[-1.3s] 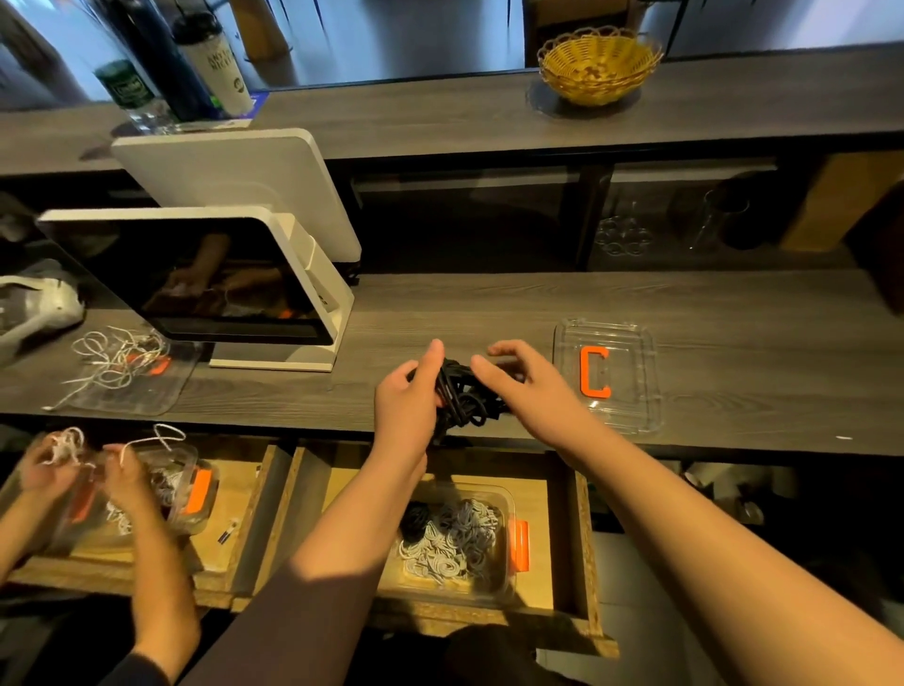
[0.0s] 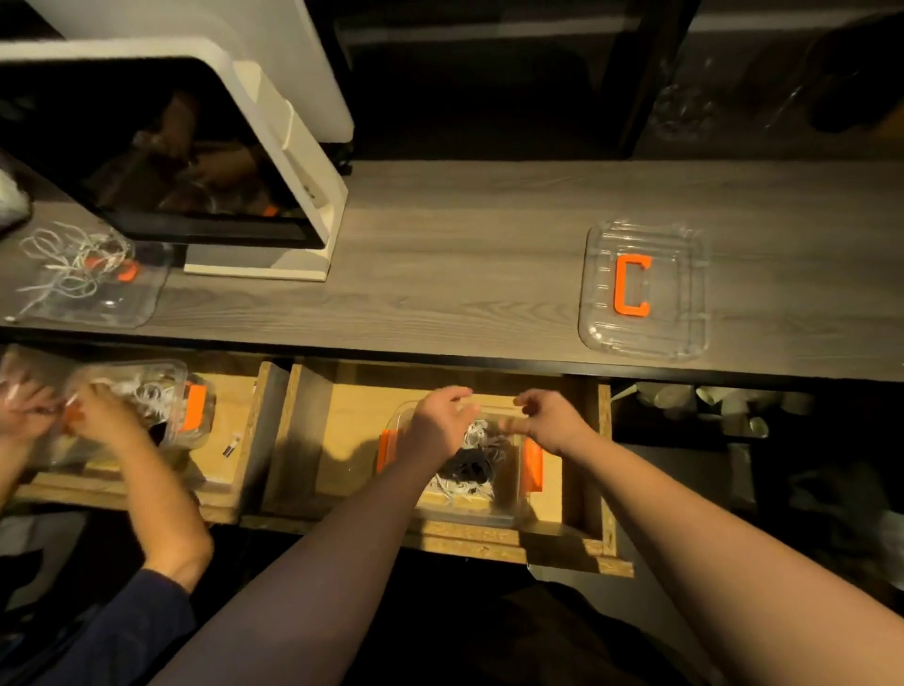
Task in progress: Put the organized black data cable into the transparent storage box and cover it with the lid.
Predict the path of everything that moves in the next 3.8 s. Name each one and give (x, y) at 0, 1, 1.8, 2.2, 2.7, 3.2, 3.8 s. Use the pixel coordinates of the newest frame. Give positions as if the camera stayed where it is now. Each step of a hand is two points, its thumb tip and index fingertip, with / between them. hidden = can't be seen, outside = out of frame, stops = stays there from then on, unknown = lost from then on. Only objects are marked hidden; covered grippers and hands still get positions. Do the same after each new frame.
transparent lid with orange handle: (644, 287) (629, 294) (472, 419) (466, 451) (465, 454) (468, 448) (464, 457)
left hand: (478, 409)/(473, 396) (578, 319)/(574, 297) (399, 433)/(397, 418) (399, 448)/(398, 449) (391, 450)/(395, 437) (402, 441)/(398, 428) (406, 441)/(396, 434)
right hand: (498, 424)/(513, 403) (691, 342)/(692, 326) (543, 428)/(543, 422) (525, 467)/(528, 467) (522, 467)/(527, 463) (521, 456)/(541, 442) (525, 451)/(537, 451)

